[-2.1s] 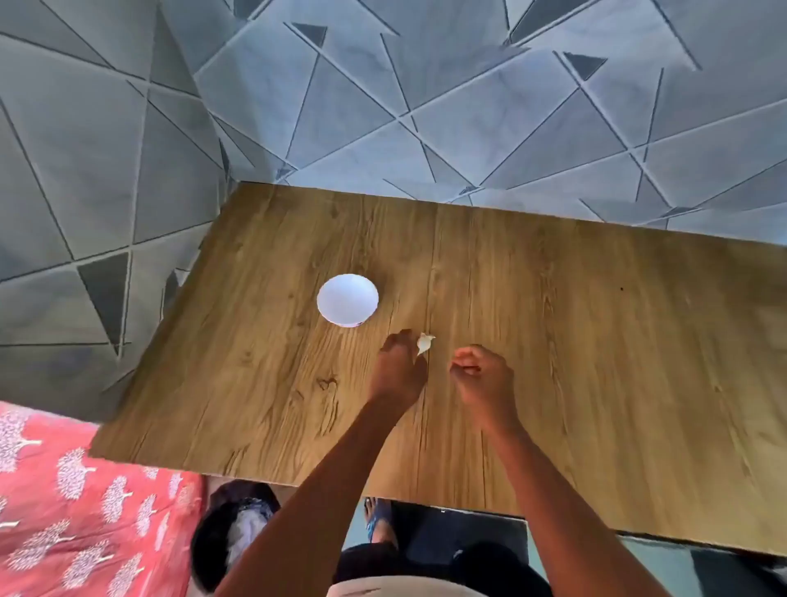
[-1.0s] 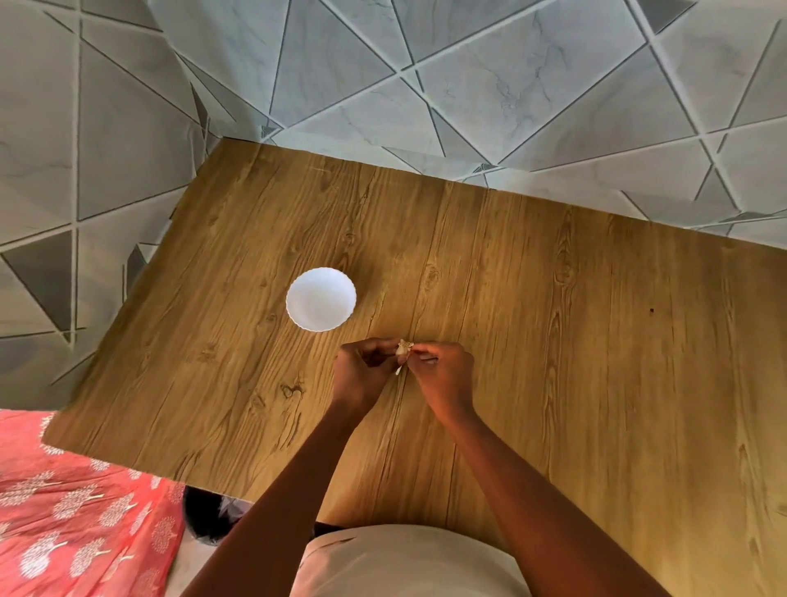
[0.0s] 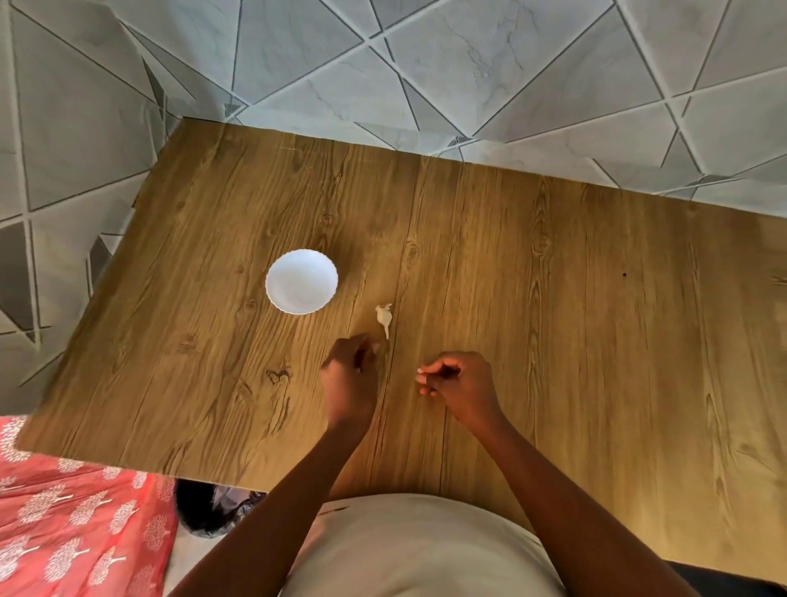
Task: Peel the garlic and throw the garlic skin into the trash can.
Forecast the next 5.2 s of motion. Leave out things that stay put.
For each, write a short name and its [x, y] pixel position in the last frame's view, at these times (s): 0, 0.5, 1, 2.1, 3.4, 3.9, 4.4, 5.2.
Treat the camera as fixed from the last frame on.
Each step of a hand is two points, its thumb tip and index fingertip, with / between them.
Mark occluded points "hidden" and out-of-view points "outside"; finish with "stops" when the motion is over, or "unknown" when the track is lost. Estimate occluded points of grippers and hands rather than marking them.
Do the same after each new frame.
left hand: [374, 351]/[371, 339] [390, 395]/[395, 379] [396, 395]/[401, 380] [407, 380]/[414, 374] [412, 381]/[414, 375] [415, 384]/[417, 378] [413, 377]/[417, 374] [409, 375]/[414, 371]
right hand: [423, 377]/[423, 375] [418, 386]/[416, 385] [417, 390]/[413, 387] [427, 381]/[422, 387] [444, 376]/[448, 380] [426, 385]/[421, 382] [430, 378]/[424, 384] [426, 377]/[424, 386]

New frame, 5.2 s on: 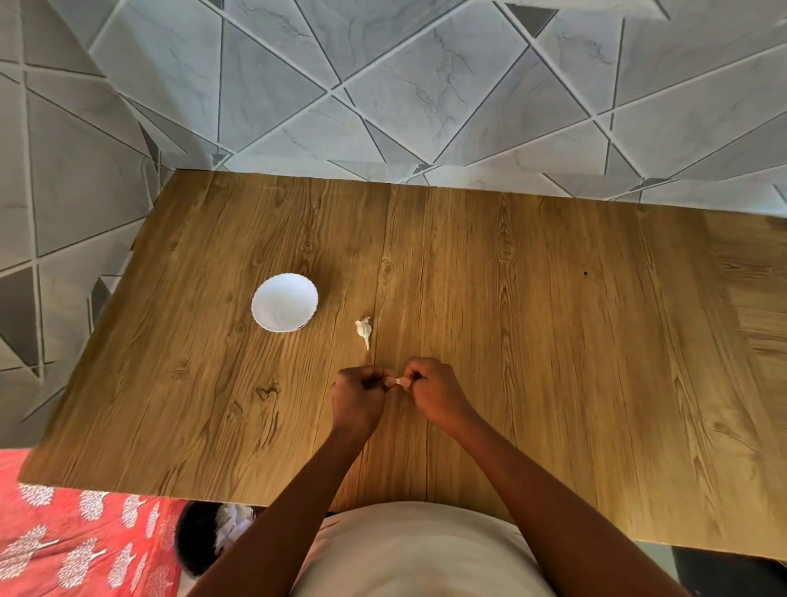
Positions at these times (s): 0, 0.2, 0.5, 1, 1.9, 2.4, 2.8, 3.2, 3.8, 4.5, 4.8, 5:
right hand: [406, 381]/[403, 389] [406, 381]/[402, 387] [409, 393]/[408, 374] [419, 373]/[414, 375] [405, 382]/[401, 373] [418, 379]/[408, 373] [413, 379]/[409, 370] [406, 379]/[401, 380] [417, 369]/[416, 374] [404, 379]/[404, 381] [408, 382]/[405, 381] [410, 384]/[403, 381]

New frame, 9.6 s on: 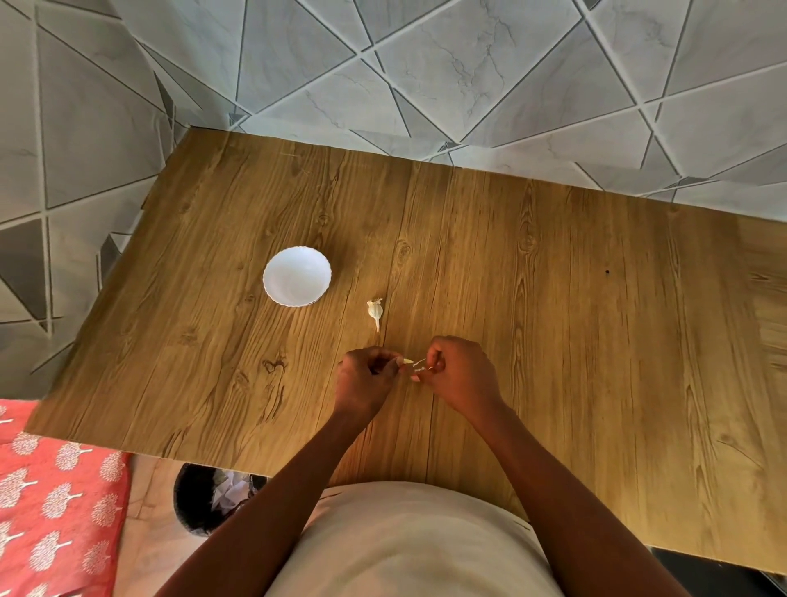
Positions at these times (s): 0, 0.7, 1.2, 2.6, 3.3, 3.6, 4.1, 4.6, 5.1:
left hand: [398, 361]/[401, 359] [399, 355]/[403, 360] [397, 356]/[399, 353] [405, 353]/[410, 349] [395, 351]/[402, 342] [396, 352]/[405, 350] [398, 357]/[403, 354] [399, 354]/[405, 357] [392, 352]/[399, 353]
right hand: [414, 374]/[424, 365] [410, 359]/[407, 359] [411, 360]/[407, 362] [414, 355]/[410, 355] [412, 357]/[409, 357] [414, 357]/[408, 357] [412, 358]/[408, 363] [413, 357]/[407, 354] [418, 352]/[409, 347]

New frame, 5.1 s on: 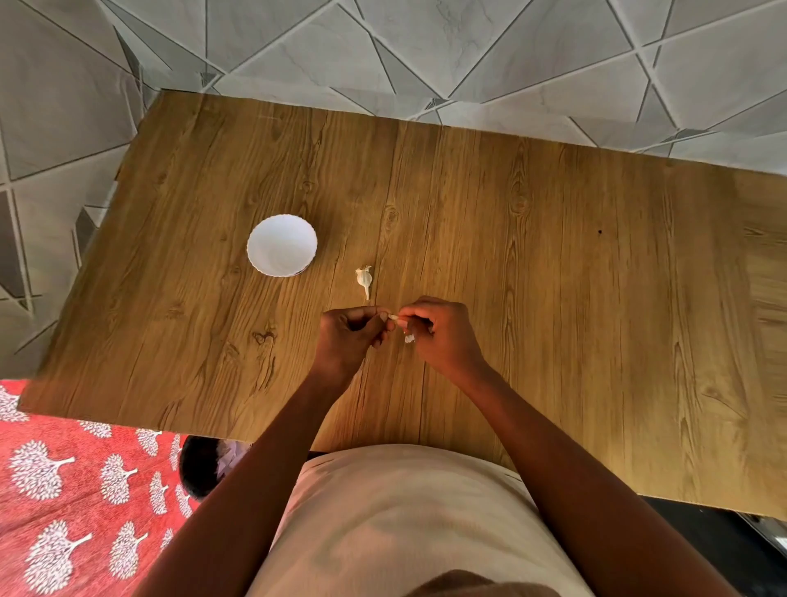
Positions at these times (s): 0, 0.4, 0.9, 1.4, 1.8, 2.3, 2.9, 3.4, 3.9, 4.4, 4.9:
small garlic clove: [393, 318] [396, 323] [401, 329] [365, 325] [305, 342] stops
papery garlic skin scraps: [409, 338] [409, 338] [409, 338] [409, 338] [409, 338] [409, 338] [409, 338] [388, 354] [392, 362] [353, 386] [352, 385]
left hand: [382, 319]/[389, 320] [374, 331]/[385, 328] [395, 331]/[397, 325] [339, 352]/[347, 340] [304, 389]/[315, 368] [351, 386]/[348, 352] [390, 387]/[372, 347] [365, 383]/[355, 354] [361, 392]/[357, 360] [333, 357]/[370, 348] [342, 345]/[385, 337]
right hand: [408, 318]/[398, 314] [401, 328]/[400, 319] [407, 331]/[403, 324] [378, 327]/[369, 328] [311, 342]/[308, 342] [409, 325]/[407, 303] [436, 343]/[434, 314] [396, 355]/[395, 324] [412, 395]/[400, 376] [358, 384]/[350, 376] [353, 376]/[357, 378]

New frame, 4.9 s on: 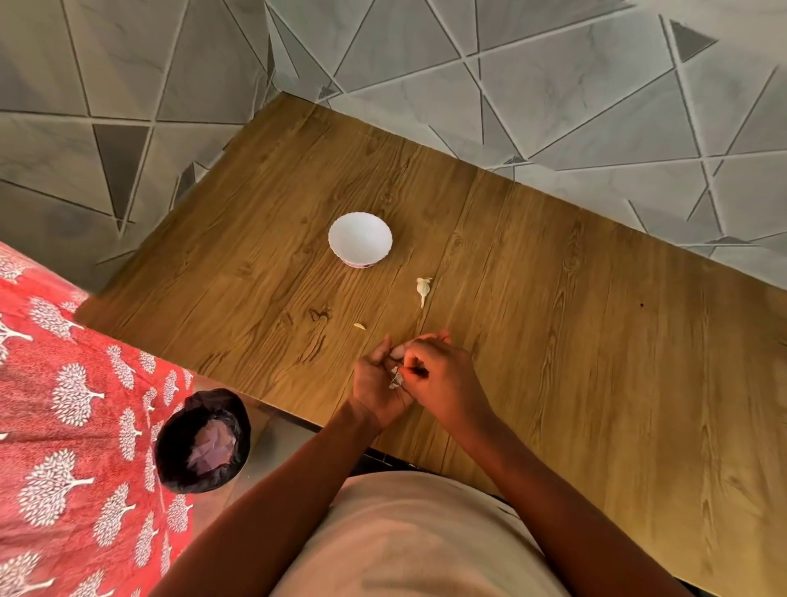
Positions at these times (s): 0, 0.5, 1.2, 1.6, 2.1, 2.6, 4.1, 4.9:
papery garlic skin scraps: [397, 378] [370, 376] [365, 377] [365, 378] [365, 378] [365, 380] [339, 394] [151, 462]
left hand: [395, 339]/[434, 344] [368, 339]/[408, 333] [361, 337]/[404, 336] [360, 338]/[402, 336] [361, 336]/[405, 338] [361, 338]/[405, 341] [325, 354]/[369, 342] [126, 453]/[156, 429]
right hand: [405, 367]/[411, 368] [454, 355]/[447, 340] [449, 366]/[431, 355] [441, 385]/[422, 370] [438, 382]/[429, 370] [444, 384]/[437, 371] [399, 376]/[395, 376] [155, 449]/[146, 454]

